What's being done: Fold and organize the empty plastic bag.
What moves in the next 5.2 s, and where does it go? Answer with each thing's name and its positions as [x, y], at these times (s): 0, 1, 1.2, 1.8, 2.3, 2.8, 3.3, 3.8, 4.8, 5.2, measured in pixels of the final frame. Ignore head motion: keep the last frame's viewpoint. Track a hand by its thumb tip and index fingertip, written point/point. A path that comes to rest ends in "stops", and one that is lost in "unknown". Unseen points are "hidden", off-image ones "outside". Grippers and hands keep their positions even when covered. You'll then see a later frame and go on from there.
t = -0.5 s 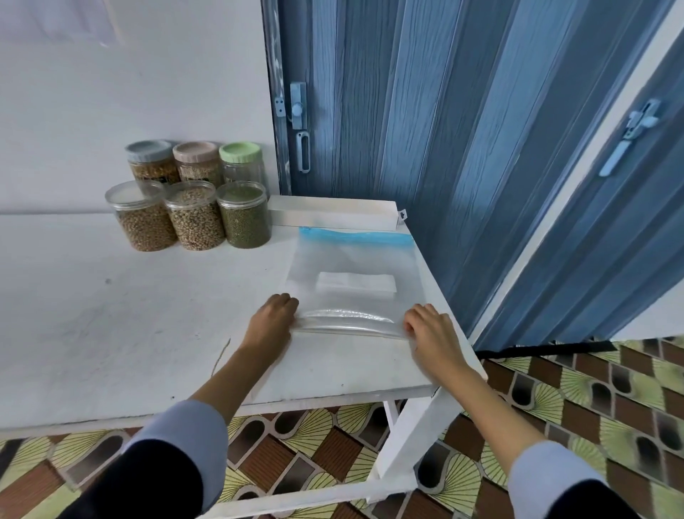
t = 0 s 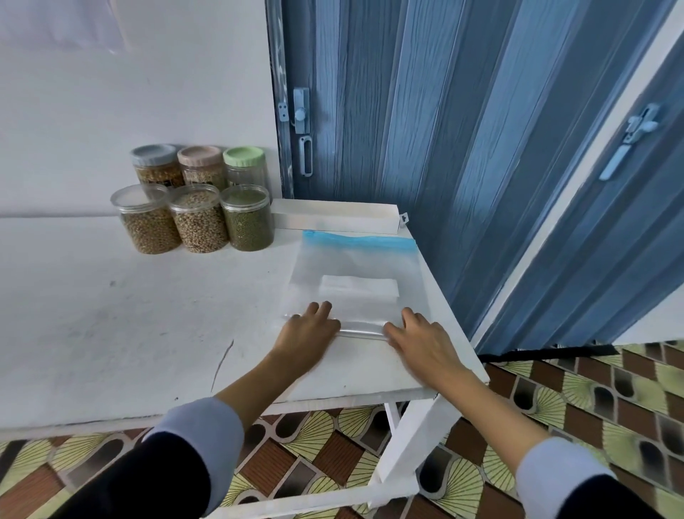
left hand: [302, 358]/[316, 347] [331, 341]/[338, 325] [322, 354]/[342, 329] [313, 327]/[310, 339] [312, 346]/[308, 340] [314, 305]/[309, 309] [325, 308]/[311, 320] [318, 330]/[324, 316] [345, 304]/[344, 301] [347, 283]/[339, 272]
right hand: [404, 361]/[400, 343] [373, 340]/[373, 329] [365, 342]/[358, 331] [402, 334]/[401, 334] [389, 328]/[398, 331] [396, 312]/[394, 321] [380, 306]/[390, 311] [368, 299]/[374, 301] [360, 304]/[369, 298] [359, 295]/[368, 293]

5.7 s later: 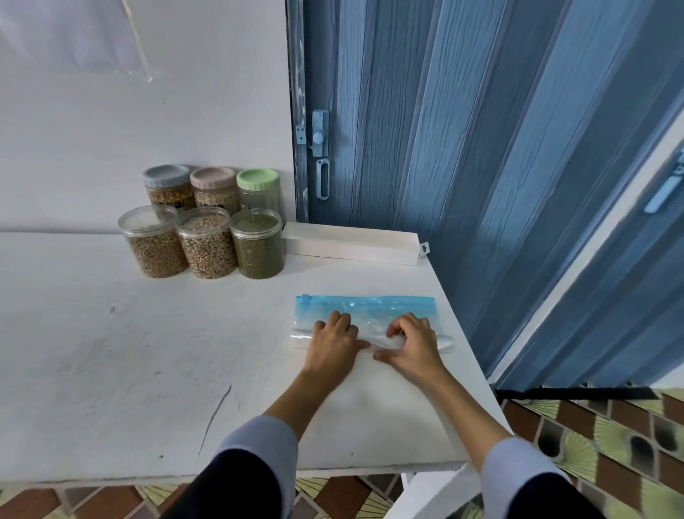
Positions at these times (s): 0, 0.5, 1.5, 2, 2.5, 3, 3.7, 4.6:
clear plastic bag with blue zipper: [369, 324] [367, 342] [368, 351] [369, 351] [367, 346] [361, 305] [358, 239] [352, 244]
left hand: [360, 359]/[347, 351] [357, 345]/[349, 344] [356, 353]/[351, 351] [357, 341]/[356, 342] [354, 353]/[351, 346] [329, 301]/[337, 294] [337, 238]/[341, 234] [330, 243]/[333, 232]
right hand: [368, 356]/[387, 337] [372, 343]/[387, 353] [370, 349]/[382, 349] [373, 343]/[378, 344] [370, 357]/[381, 336] [380, 307]/[382, 302] [378, 244]/[370, 235] [371, 242]/[367, 233]

